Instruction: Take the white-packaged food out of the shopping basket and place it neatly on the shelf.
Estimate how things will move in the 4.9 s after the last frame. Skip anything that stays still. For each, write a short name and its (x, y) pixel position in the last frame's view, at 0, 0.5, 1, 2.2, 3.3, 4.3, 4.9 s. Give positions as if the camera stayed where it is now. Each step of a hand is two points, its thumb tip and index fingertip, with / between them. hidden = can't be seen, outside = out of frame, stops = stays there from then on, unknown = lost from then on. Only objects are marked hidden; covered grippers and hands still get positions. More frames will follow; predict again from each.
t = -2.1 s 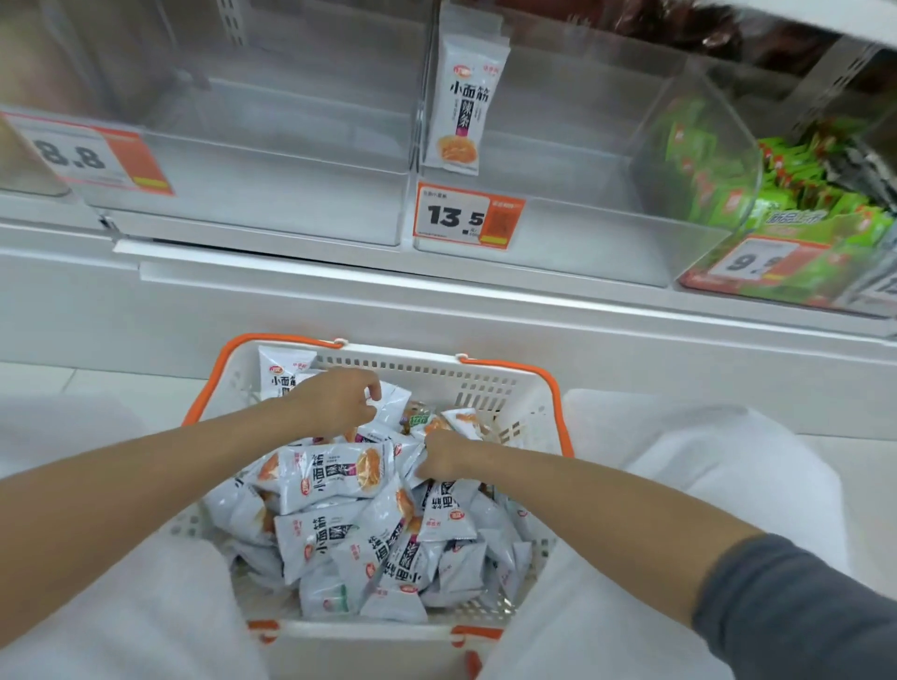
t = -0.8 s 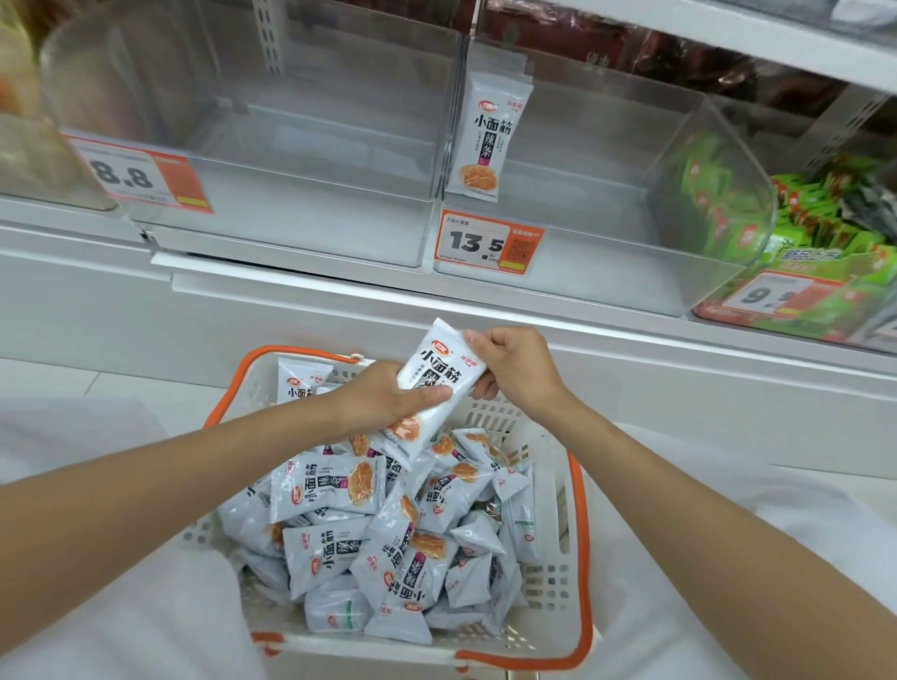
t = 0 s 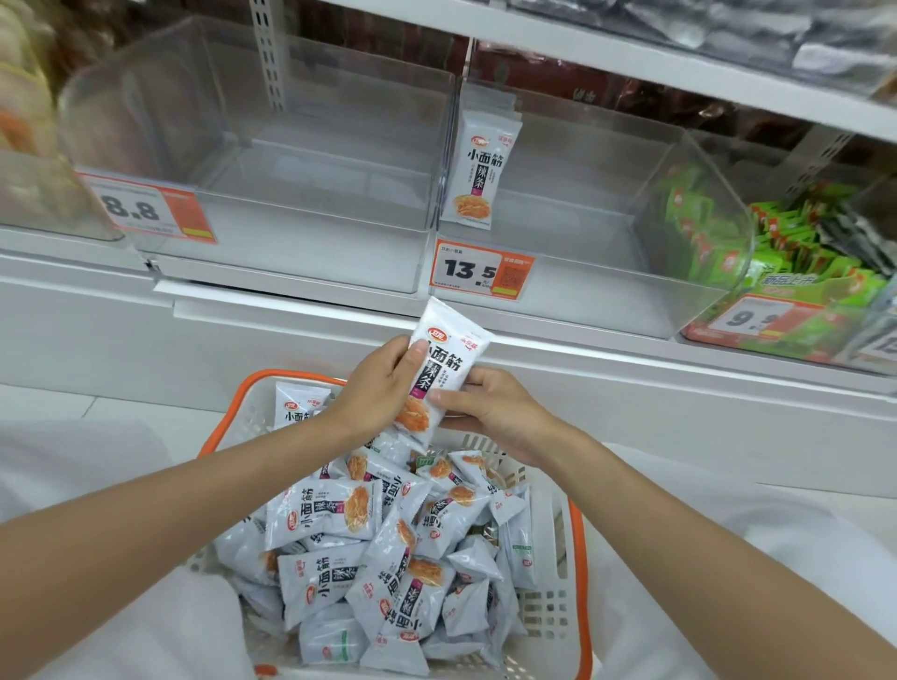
white snack packet: (440, 372) (534, 207) (481, 192) (480, 177) stops
white snack packet: hidden hidden hidden hidden (432, 425) (443, 371) (458, 344)
left hand: (427, 342)/(433, 362) (444, 198)/(435, 203) (439, 206)/(432, 208) (433, 278)/(429, 278) (426, 456)/(435, 411) (433, 423)/(437, 398) (452, 320)/(461, 332)
right hand: (427, 400)/(427, 381) (536, 226)/(527, 218) (468, 216)/(477, 206) (497, 277)/(480, 271) (443, 381)/(448, 392) (474, 378)/(472, 358) (461, 366)/(456, 351)

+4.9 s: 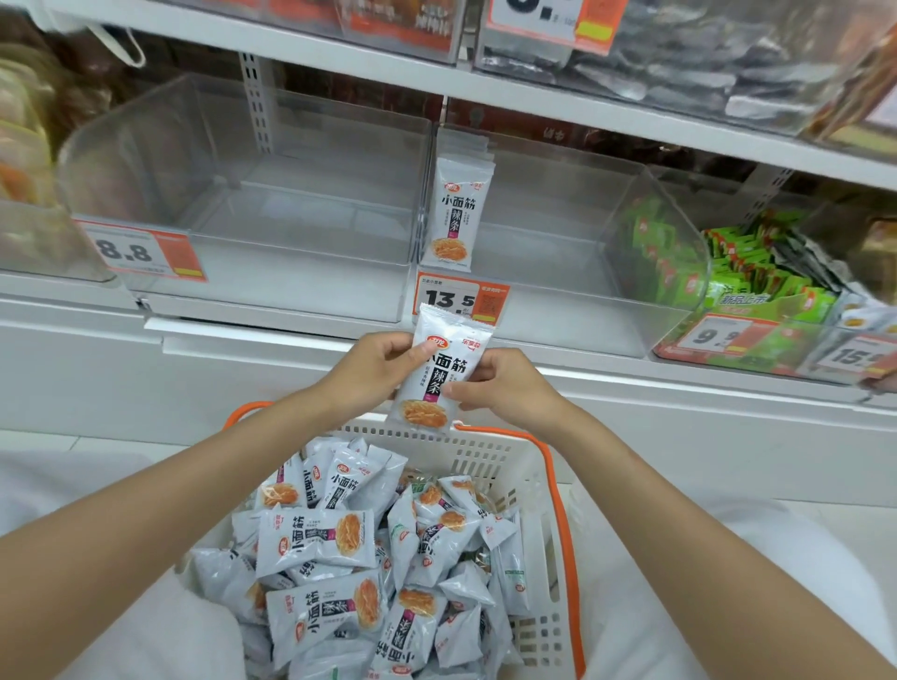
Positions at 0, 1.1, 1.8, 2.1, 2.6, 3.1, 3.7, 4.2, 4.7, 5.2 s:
white snack packet: (440, 370) (456, 223) stops
white snack packet: hidden hidden hidden hidden hidden hidden (389, 475) (401, 424) (402, 406) (402, 415)
left hand: (434, 347)/(443, 358) (417, 248)/(411, 247) (415, 249)/(412, 248) (414, 248)/(412, 248) (419, 309)/(412, 310) (382, 464)/(387, 465) (370, 462)/(369, 417) (413, 452)/(402, 440) (390, 376)/(408, 411) (403, 380)/(401, 401)
right hand: (444, 392)/(440, 377) (446, 248)/(481, 225) (441, 251)/(452, 247) (453, 246)/(452, 254) (475, 293)/(460, 293) (406, 534)/(421, 527) (410, 429)/(411, 439) (444, 387)/(440, 400) (413, 397)/(407, 410) (411, 415)/(407, 413)

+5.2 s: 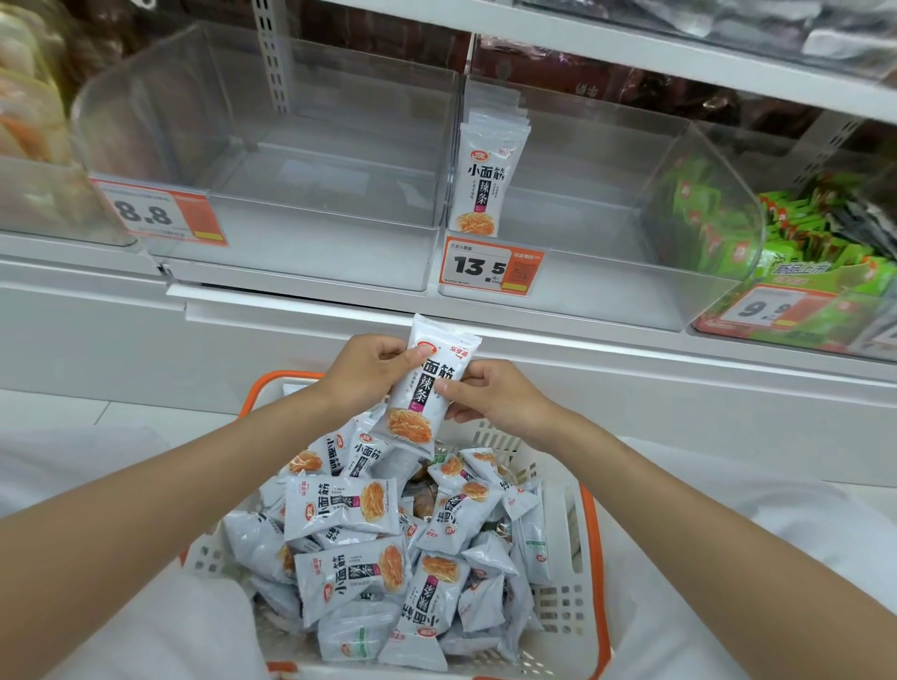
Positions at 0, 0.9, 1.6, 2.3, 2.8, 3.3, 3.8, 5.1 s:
white snack packet: (429, 386) (469, 309) (484, 186) stops
white snack packet: hidden hidden hidden hidden (454, 521) (454, 521) (436, 468) (423, 375)
left hand: (429, 350)/(427, 371) (462, 284)/(466, 279) (444, 228)/(453, 214) (445, 226)/(452, 213) (403, 396)/(408, 396) (399, 445)/(406, 444) (399, 418)/(381, 432) (424, 345)/(423, 348)
right hand: (437, 386)/(433, 384) (471, 335)/(465, 320) (486, 210)/(488, 207) (508, 219)/(510, 222) (454, 412)/(440, 406) (494, 517)/(469, 496) (473, 485)/(479, 473) (423, 413)/(418, 403)

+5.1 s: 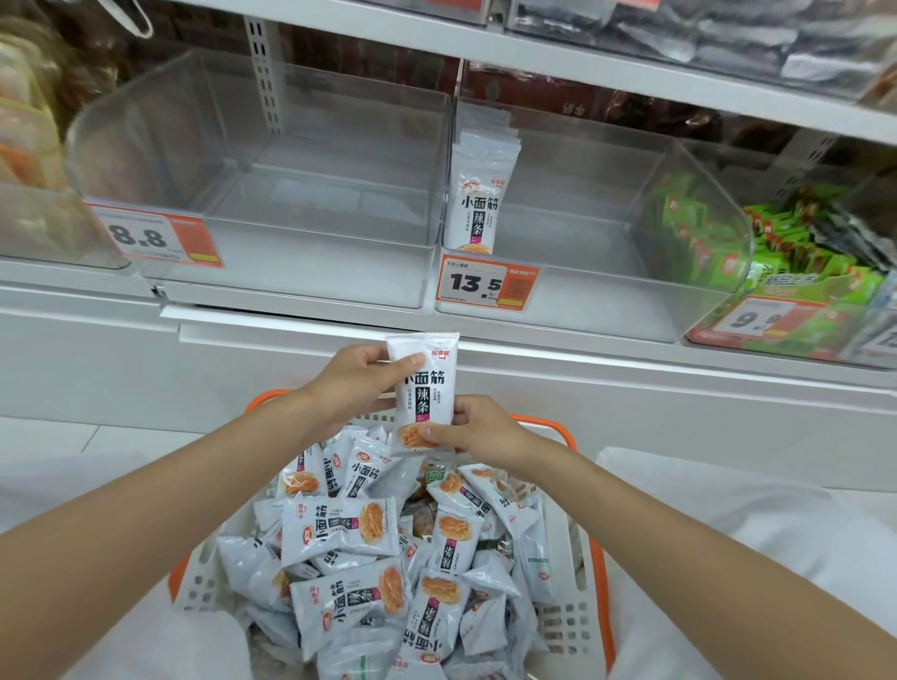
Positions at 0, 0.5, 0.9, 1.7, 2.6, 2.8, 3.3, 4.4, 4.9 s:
white snack packet: (422, 393) (426, 385) (428, 382) (535, 170) (479, 213) stops
white snack packet: (502, 498) (502, 498) (502, 498) (502, 498) (502, 498) (502, 498) (502, 498) (438, 441) (429, 405)
left hand: (422, 362)/(421, 365) (426, 383)/(425, 371) (424, 389)/(423, 371) (424, 238)/(433, 221) (422, 243)/(437, 225) (425, 249)/(430, 241) (419, 367)/(419, 379) (410, 466)/(420, 406) (429, 396)/(441, 398)
right hand: (422, 431)/(416, 421) (430, 405)/(426, 393) (430, 405)/(427, 389) (534, 200)/(531, 186) (468, 254)/(483, 245) (516, 212)/(517, 208) (471, 394)/(458, 389) (461, 409)/(463, 441) (446, 330)/(469, 383)

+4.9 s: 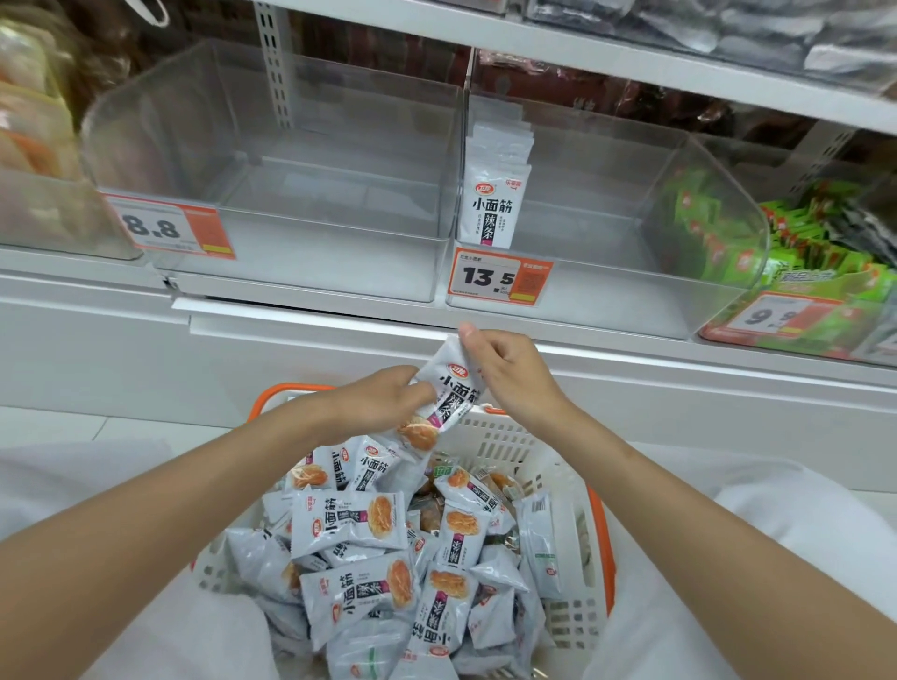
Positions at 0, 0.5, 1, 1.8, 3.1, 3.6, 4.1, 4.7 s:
white snack packet: (442, 398) (463, 388) (463, 391) (467, 332) (491, 215) stops
left hand: (441, 389)/(452, 392) (470, 401)/(471, 406) (465, 374)/(474, 387) (448, 315)/(449, 346) (449, 235)/(457, 204) (433, 273)/(426, 271) (413, 406)/(409, 417) (419, 427)/(420, 407)
right hand: (459, 323)/(481, 377) (488, 308)/(512, 363) (481, 315)/(508, 369) (447, 378)/(453, 350) (487, 251)/(498, 249) (473, 208)/(458, 208) (477, 534)/(488, 523) (468, 454)/(463, 458)

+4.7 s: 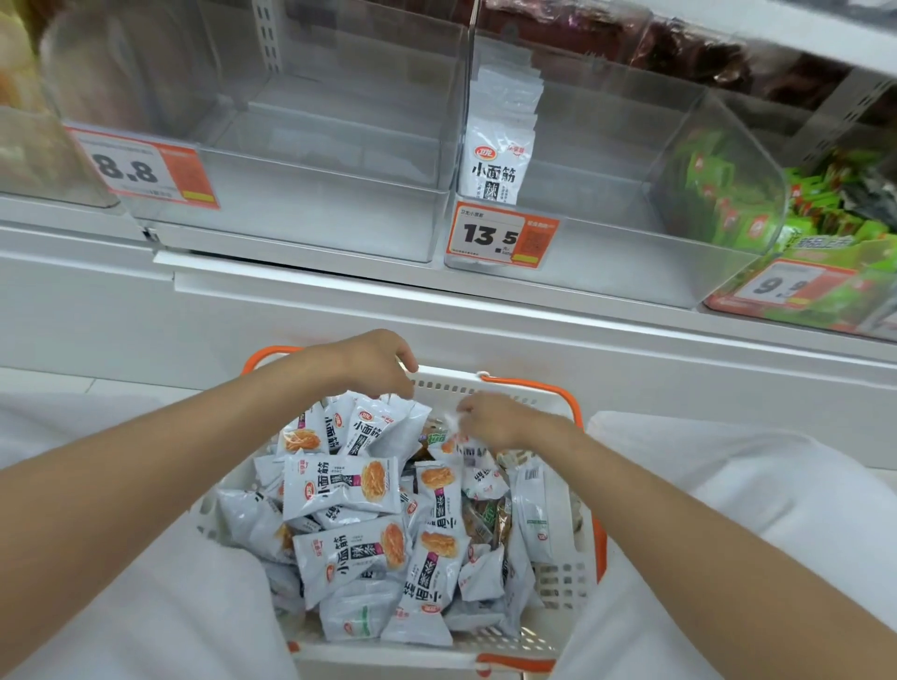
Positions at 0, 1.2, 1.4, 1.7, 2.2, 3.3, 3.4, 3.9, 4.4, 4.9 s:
white snack packet: (476, 463) (454, 298) (461, 280) (513, 197) (508, 146) (507, 176) stops
white snack packet: (439, 496) (439, 496) (439, 496) (439, 496) (439, 496) (439, 496) (439, 496) (439, 496) (448, 485) (457, 395)
left hand: (414, 392)/(416, 372) (457, 307)/(456, 322) (443, 259)/(457, 308) (449, 194)/(447, 235) (439, 187)/(449, 182) (460, 215)/(460, 218) (459, 248)/(458, 253) (394, 398)/(387, 407) (403, 401)/(404, 406) (428, 421)/(416, 404)
right hand: (463, 420)/(458, 425) (486, 262)/(472, 276) (459, 296)/(453, 288) (509, 222)/(507, 208) (505, 170)/(507, 169) (558, 182)/(560, 156) (549, 216)/(541, 204) (462, 489)/(467, 490) (454, 497)/(466, 445) (442, 385)/(444, 349)

